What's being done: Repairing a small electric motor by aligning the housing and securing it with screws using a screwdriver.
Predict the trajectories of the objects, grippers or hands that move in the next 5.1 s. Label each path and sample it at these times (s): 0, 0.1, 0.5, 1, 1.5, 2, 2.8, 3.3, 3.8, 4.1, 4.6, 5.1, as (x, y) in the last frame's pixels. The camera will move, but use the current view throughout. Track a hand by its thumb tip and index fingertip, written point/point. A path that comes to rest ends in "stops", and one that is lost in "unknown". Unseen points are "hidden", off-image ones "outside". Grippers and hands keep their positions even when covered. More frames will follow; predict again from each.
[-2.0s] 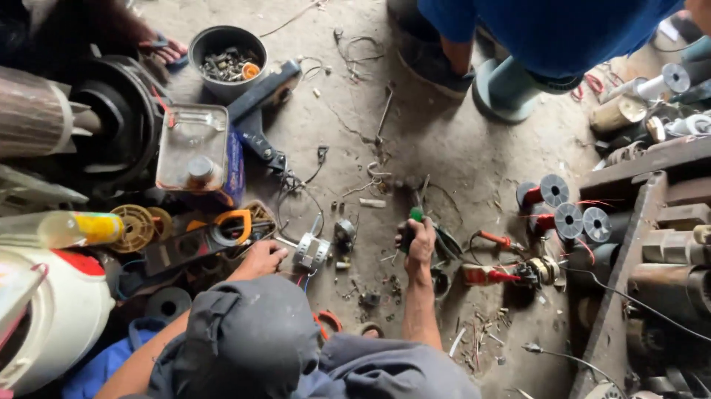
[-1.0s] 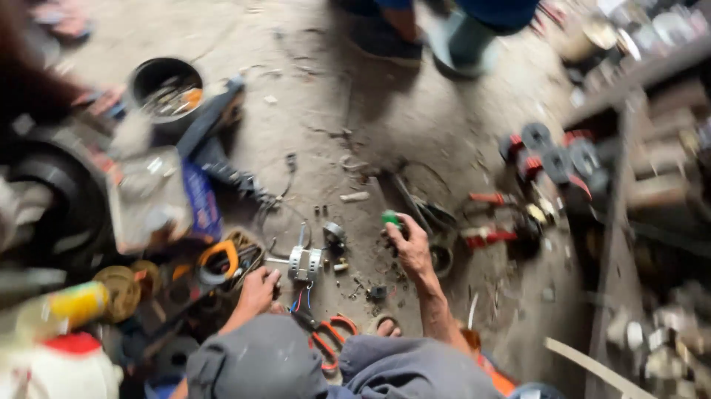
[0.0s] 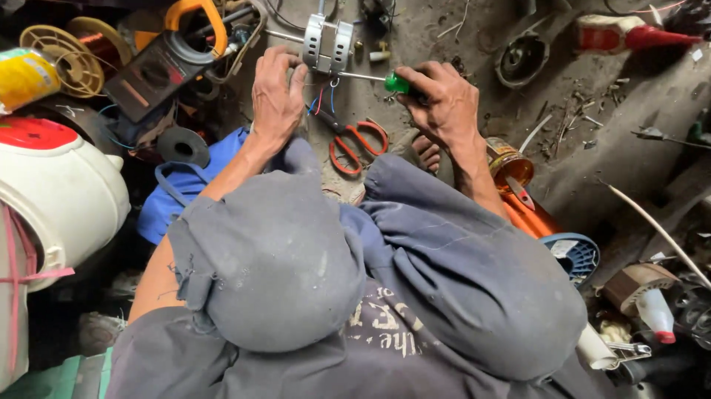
green-handled screwdriver: (391, 82) (388, 82) (382, 84) (367, 92) (383, 90) (383, 91) (380, 91) (380, 93) (381, 90) (385, 87) (387, 96) (396, 93)
small silver electric motor: (328, 45) (328, 45) (326, 46) (328, 44) (330, 46) (329, 46) (330, 44) (330, 47) (330, 45) (332, 41) (336, 52) (346, 50)
left hand: (304, 69)/(300, 69) (303, 68)/(300, 69) (304, 67)/(301, 70) (307, 68)/(304, 68) (308, 69)/(305, 70) (308, 70)/(304, 71) (309, 76)/(309, 69) (311, 78)/(311, 69) (310, 76)/(308, 70) (313, 75)/(309, 78) (316, 82)/(314, 73) (322, 77)/(322, 67)
right hand: (403, 98)/(397, 71) (401, 98)/(395, 70) (391, 98)/(389, 72) (380, 105)/(374, 82) (391, 106)/(390, 79) (391, 107)/(391, 82) (387, 110)/(389, 83) (387, 110)/(390, 82) (381, 113)/(389, 78) (410, 89)/(415, 88) (408, 104)/(421, 73) (419, 96)/(423, 85)

